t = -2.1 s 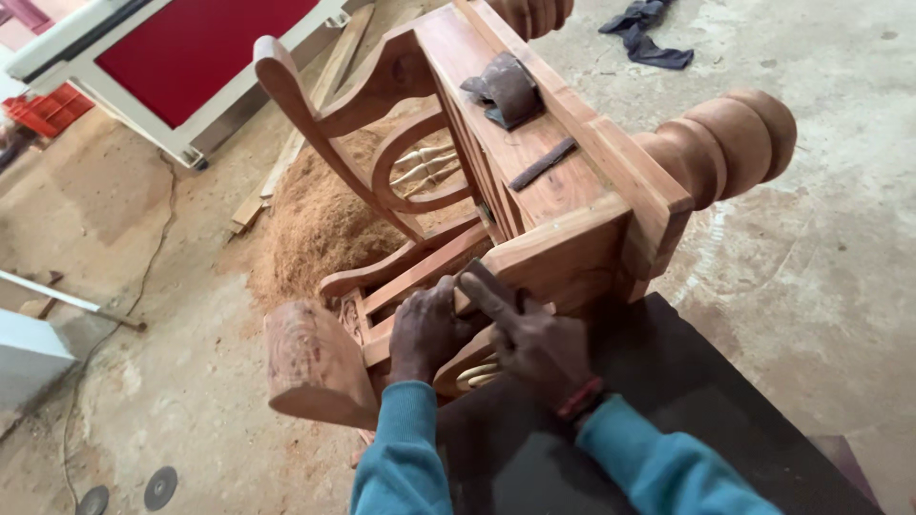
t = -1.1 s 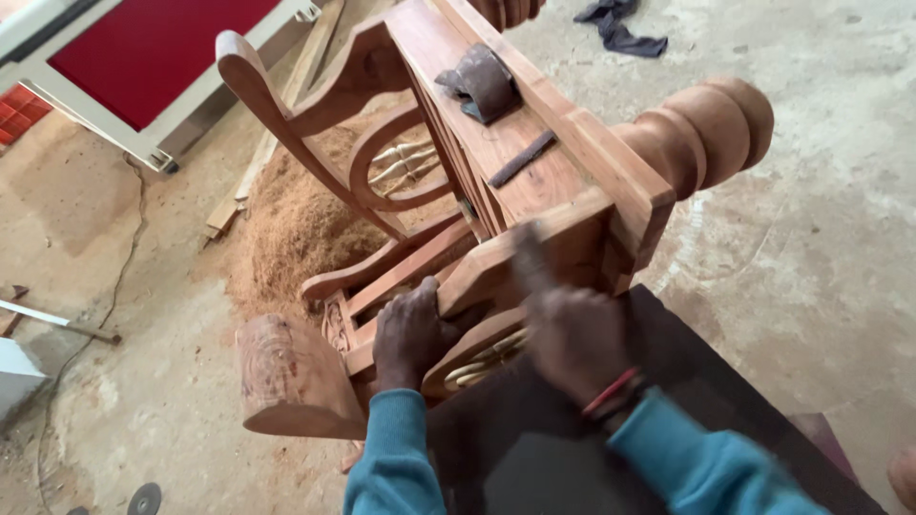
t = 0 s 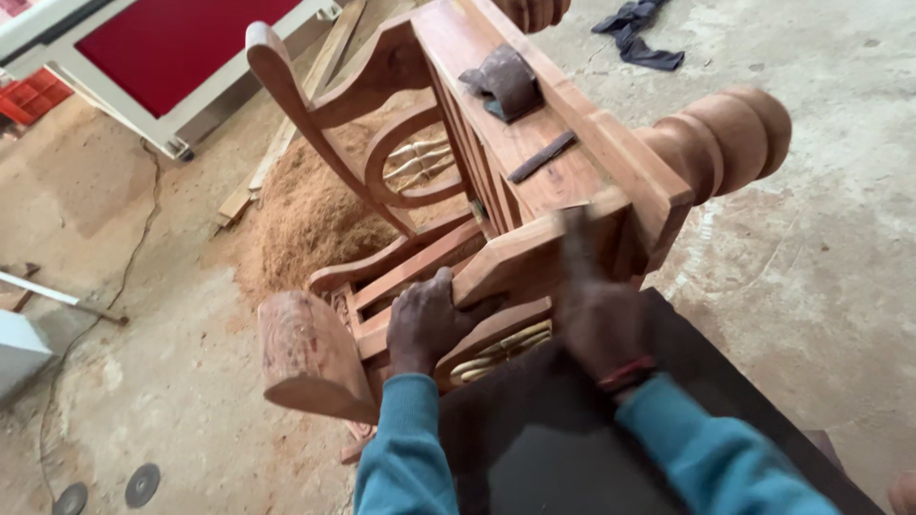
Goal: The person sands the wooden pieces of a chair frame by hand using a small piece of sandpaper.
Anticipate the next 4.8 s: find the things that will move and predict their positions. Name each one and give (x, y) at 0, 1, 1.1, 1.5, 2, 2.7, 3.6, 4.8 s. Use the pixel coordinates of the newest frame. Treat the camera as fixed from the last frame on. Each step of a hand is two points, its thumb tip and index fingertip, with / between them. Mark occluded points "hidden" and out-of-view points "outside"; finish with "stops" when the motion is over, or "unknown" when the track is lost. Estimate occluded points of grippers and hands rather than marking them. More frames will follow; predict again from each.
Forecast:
small folded dark sandpaper strip: (577, 239) (588, 236) (623, 225) (641, 234) (641, 204) (653, 224) (649, 202) (635, 204)
left hand: (500, 302)/(450, 294) (509, 303)/(460, 289) (514, 303)/(466, 292) (530, 303)/(480, 285) (522, 300)/(474, 283) (523, 300)/(474, 282) (525, 299)/(474, 281) (519, 308)/(469, 287)
right hand: (565, 288)/(575, 216) (595, 288)/(589, 227) (617, 268)/(625, 218) (637, 270)/(640, 210) (643, 238)/(644, 181) (650, 244)/(644, 176) (655, 231)/(654, 171) (640, 258)/(633, 197)

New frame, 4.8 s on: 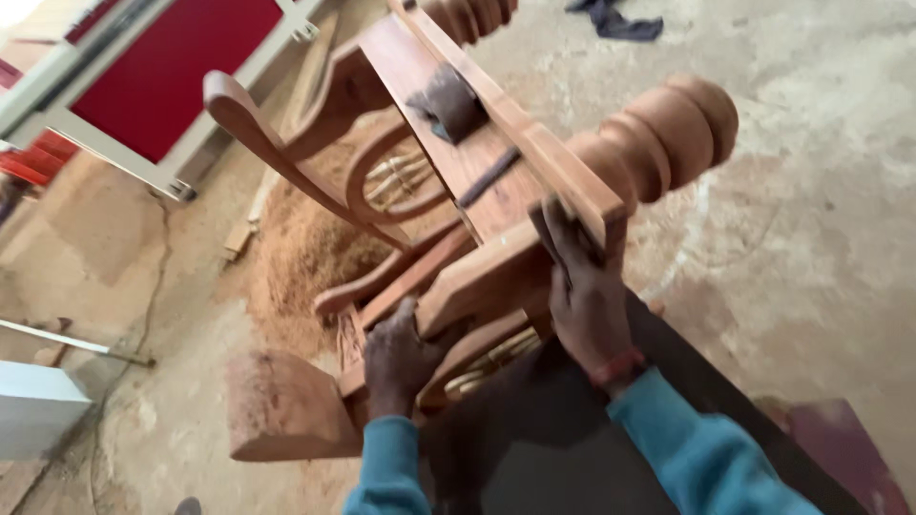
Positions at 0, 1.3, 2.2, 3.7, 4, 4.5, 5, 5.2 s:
small folded dark sandpaper strip: (552, 232) (547, 228) (536, 230) (469, 291) (475, 288) (470, 296) (499, 293) (560, 254)
right hand: (568, 284)/(546, 227) (548, 255)/(539, 194) (540, 268)/(530, 207) (488, 322)/(475, 261) (492, 325)/(483, 262) (483, 317)/(477, 262) (502, 327)/(500, 266) (562, 292)/(569, 227)

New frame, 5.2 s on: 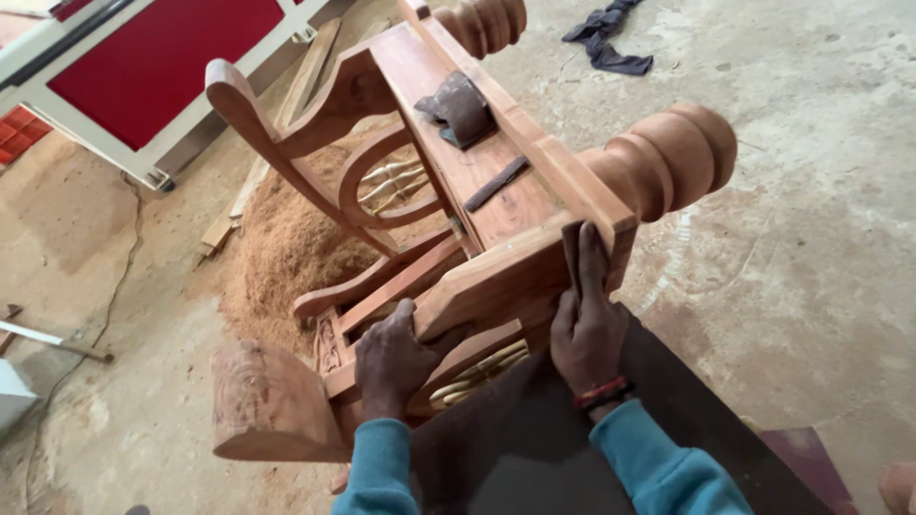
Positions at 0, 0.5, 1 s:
small folded dark sandpaper strip: (578, 252) (427, 322) (528, 281)
left hand: (469, 333)/(415, 325) (438, 328)/(415, 308) (476, 327)/(425, 311)
right hand: (576, 290)/(591, 225) (441, 354)/(437, 299) (517, 320)/(524, 267)

